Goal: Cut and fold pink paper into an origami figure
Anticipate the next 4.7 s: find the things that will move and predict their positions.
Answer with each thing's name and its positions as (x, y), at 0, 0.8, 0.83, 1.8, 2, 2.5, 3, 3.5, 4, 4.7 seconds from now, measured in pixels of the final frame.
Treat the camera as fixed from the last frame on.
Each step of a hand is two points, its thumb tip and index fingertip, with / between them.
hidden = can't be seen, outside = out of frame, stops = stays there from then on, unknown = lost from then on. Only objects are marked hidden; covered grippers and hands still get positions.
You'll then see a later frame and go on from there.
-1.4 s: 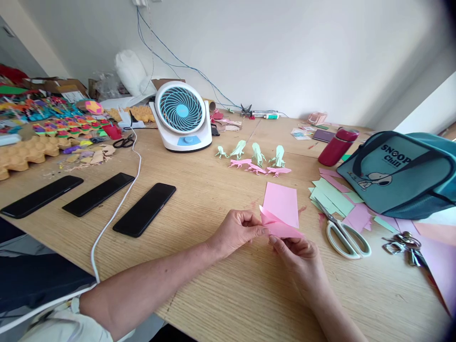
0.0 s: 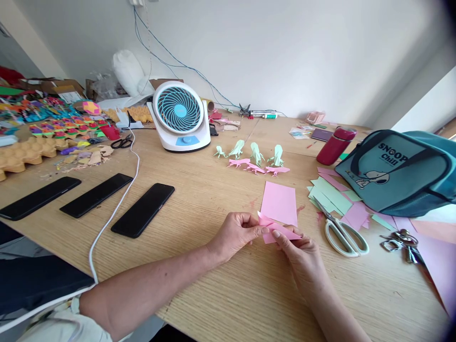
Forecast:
folded pink paper: (276, 231) (275, 231) (275, 231) (274, 231) (273, 231) (276, 229) (274, 225) (268, 229) (261, 229) (269, 228)
left hand: (274, 227)/(260, 235) (273, 227)/(258, 235) (273, 227)/(258, 235) (267, 219)/(258, 226) (265, 215)/(255, 222) (274, 233)/(258, 238) (271, 229)/(258, 236) (270, 227)/(266, 231) (266, 221)/(257, 231) (270, 224)/(257, 237)
right hand: (274, 232)/(277, 241) (272, 234)/(280, 247) (272, 234)/(280, 246) (271, 235)/(279, 245) (272, 233)/(279, 245) (275, 230)/(279, 243) (269, 235)/(274, 246) (270, 234)/(271, 250) (266, 237)/(270, 250) (261, 240)/(269, 253)

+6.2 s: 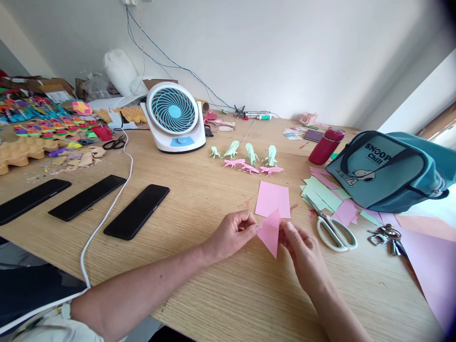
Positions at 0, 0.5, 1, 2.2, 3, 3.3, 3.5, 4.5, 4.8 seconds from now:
folded pink paper: (271, 232) (262, 221) (253, 215) (253, 214) (236, 197) (232, 193) (233, 193) (235, 195) (248, 209)
white-handled scissors: (330, 227) (330, 227) (327, 222) (278, 224) (276, 235) (267, 241) (267, 241) (276, 235) (286, 221)
left hand: (264, 226)/(253, 234) (262, 220)/(252, 229) (254, 214)/(252, 218) (256, 212)/(250, 218) (255, 210)/(253, 213) (252, 206)/(250, 211) (252, 206)/(249, 211) (254, 209)/(252, 213) (266, 226)/(260, 230)
right hand: (282, 224)/(273, 233) (283, 224)/(281, 233) (324, 223)/(332, 223) (264, 235)/(269, 226) (268, 241)/(270, 243) (261, 251)/(268, 253) (260, 249)/(270, 254) (267, 241)/(267, 244) (268, 237)/(271, 222)

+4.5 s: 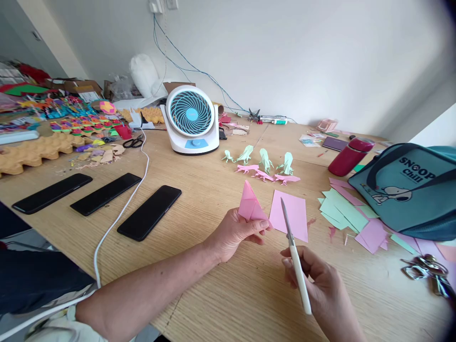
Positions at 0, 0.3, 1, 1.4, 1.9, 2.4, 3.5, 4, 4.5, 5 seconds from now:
folded pink paper: (252, 206) (264, 222) (275, 229) (273, 234) (276, 233) (277, 235) (275, 234) (273, 239) (263, 246) (269, 243)
white-handled scissors: (294, 255) (309, 242) (312, 243) (305, 245) (306, 245) (302, 247) (299, 245) (295, 248) (281, 253) (287, 250)
left hand: (272, 224)/(269, 227) (285, 245)/(276, 247) (283, 242)/(280, 244) (291, 257)/(282, 251) (285, 249)/(273, 235) (278, 232)/(268, 235) (276, 232)/(270, 231) (276, 234)/(268, 237) (275, 228)/(265, 232) (280, 241)/(265, 244)
right hand: (283, 259)/(282, 261) (286, 257)/(289, 238) (287, 252)/(293, 240) (282, 255)/(287, 242) (283, 254)/(288, 244) (280, 256)/(285, 247) (280, 257)/(285, 248) (278, 260)/(281, 254) (271, 265)/(276, 267) (272, 264)/(277, 261)

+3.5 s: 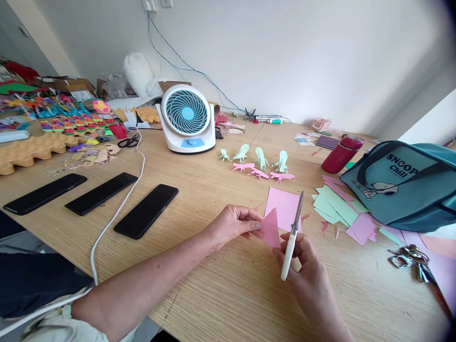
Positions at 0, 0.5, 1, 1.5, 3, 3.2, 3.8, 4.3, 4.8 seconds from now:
folded pink paper: (270, 229) (268, 233) (258, 240) (264, 237) (254, 223) (255, 222) (254, 221) (254, 224) (257, 229)
white-handled scissors: (292, 237) (288, 240) (275, 245) (281, 242) (276, 259) stops
left hand: (270, 226)/(265, 226) (271, 228)/(263, 232) (269, 222)/(260, 227) (274, 235)/(260, 238) (258, 215)/(257, 220) (257, 215)/(257, 220) (258, 213)/(256, 219) (257, 216)/(257, 221) (263, 223)/(261, 227)
right hand: (275, 250)/(280, 242) (273, 253)/(276, 248) (266, 258)/(270, 260) (267, 257)/(272, 255) (272, 269)/(260, 276) (271, 268)/(261, 277) (271, 264)/(265, 281) (270, 265)/(263, 278) (270, 265)/(263, 275)

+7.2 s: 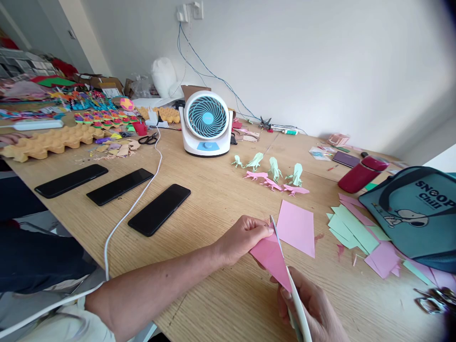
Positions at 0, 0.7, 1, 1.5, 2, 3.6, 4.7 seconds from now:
folded pink paper: (271, 257) (270, 257) (270, 256) (270, 247) (270, 244) (292, 248) (280, 247)
white-handled scissors: (291, 280) (291, 279) (291, 274) (347, 257) (365, 269) (380, 286) (380, 286)
left hand: (273, 230)/(261, 247) (273, 230)/(260, 247) (274, 227)/(259, 245) (274, 218)/(254, 235) (274, 220)/(259, 236) (294, 263)/(292, 234) (282, 243)/(280, 243)
right hand: (278, 284)/(283, 313) (279, 283)/(289, 310) (281, 280)/(286, 301) (339, 263)/(347, 269) (365, 269)/(375, 275) (296, 262)/(294, 268) (376, 262)/(368, 259)

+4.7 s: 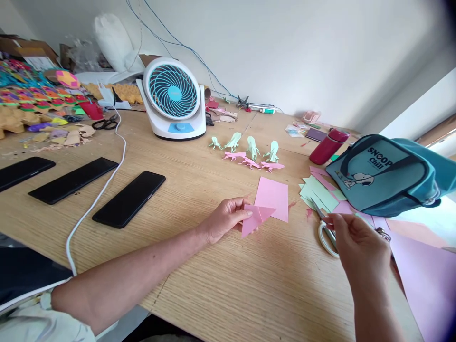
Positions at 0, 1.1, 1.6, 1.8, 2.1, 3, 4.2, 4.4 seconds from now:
folded pink paper: (255, 218) (258, 233) (259, 234) (259, 242) (257, 246) (253, 240) (255, 238) (257, 238)
left hand: (256, 214)/(255, 215) (264, 224)/(267, 219) (266, 223)/(262, 229) (269, 232)/(262, 228) (269, 236)/(261, 233) (264, 225)/(259, 236) (257, 226)/(261, 222) (254, 223)/(260, 223)
right hand: (332, 218)/(327, 217) (274, 228)/(267, 227) (270, 236)/(265, 225) (269, 241)/(261, 225) (264, 242)/(257, 228) (258, 246)/(267, 260) (265, 234)/(257, 230) (268, 232)/(261, 228)

